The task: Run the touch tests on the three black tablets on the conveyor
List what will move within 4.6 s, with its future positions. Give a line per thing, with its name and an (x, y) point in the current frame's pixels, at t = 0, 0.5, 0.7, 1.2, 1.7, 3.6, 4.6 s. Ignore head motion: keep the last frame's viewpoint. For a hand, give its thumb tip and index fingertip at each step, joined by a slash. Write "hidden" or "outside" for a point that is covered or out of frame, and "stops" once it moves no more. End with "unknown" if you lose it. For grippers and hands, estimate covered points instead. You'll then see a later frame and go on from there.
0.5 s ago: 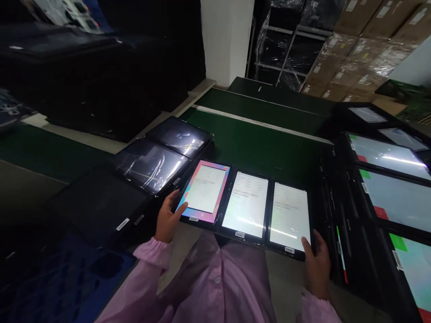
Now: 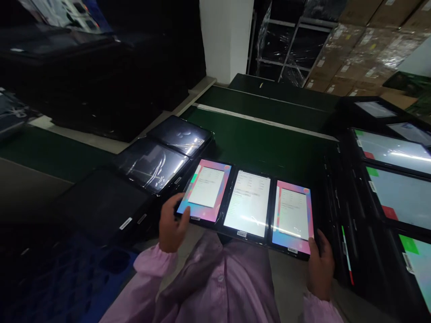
left hand: (190, 208)/(185, 195) (228, 236)/(237, 220) (231, 235)/(239, 218) (232, 237)/(237, 214) (244, 240)/(252, 227) (194, 205)/(192, 191) (222, 235)/(231, 223)
right hand: (311, 235)/(317, 229) (312, 235)/(317, 230) (312, 235)/(318, 230) (305, 241)/(314, 228) (303, 233)/(304, 223) (297, 230)/(301, 218) (302, 237)/(304, 226)

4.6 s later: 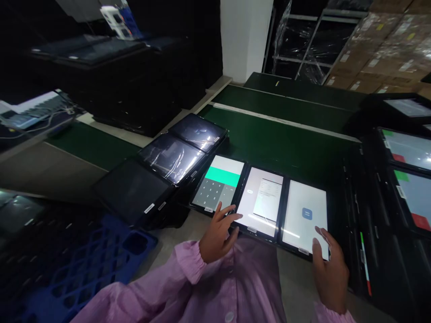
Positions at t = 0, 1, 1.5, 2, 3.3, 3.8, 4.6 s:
left hand: (234, 229)/(242, 218) (239, 213)/(246, 210) (239, 213)/(243, 197) (267, 208)/(274, 196) (241, 209)/(252, 197) (222, 207)/(230, 195) (311, 221)/(322, 215)

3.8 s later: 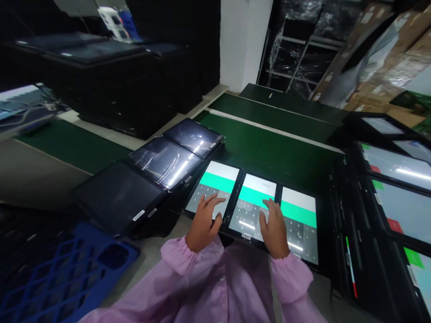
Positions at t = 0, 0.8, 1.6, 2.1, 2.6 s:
left hand: (217, 213)/(226, 201) (303, 227)/(312, 221) (274, 225)/(288, 215) (268, 226)/(283, 216) (268, 228)/(282, 218)
right hand: (263, 211)/(263, 201) (318, 232)/(321, 220) (316, 233)/(316, 222) (311, 228)/(310, 217) (310, 234)/(310, 222)

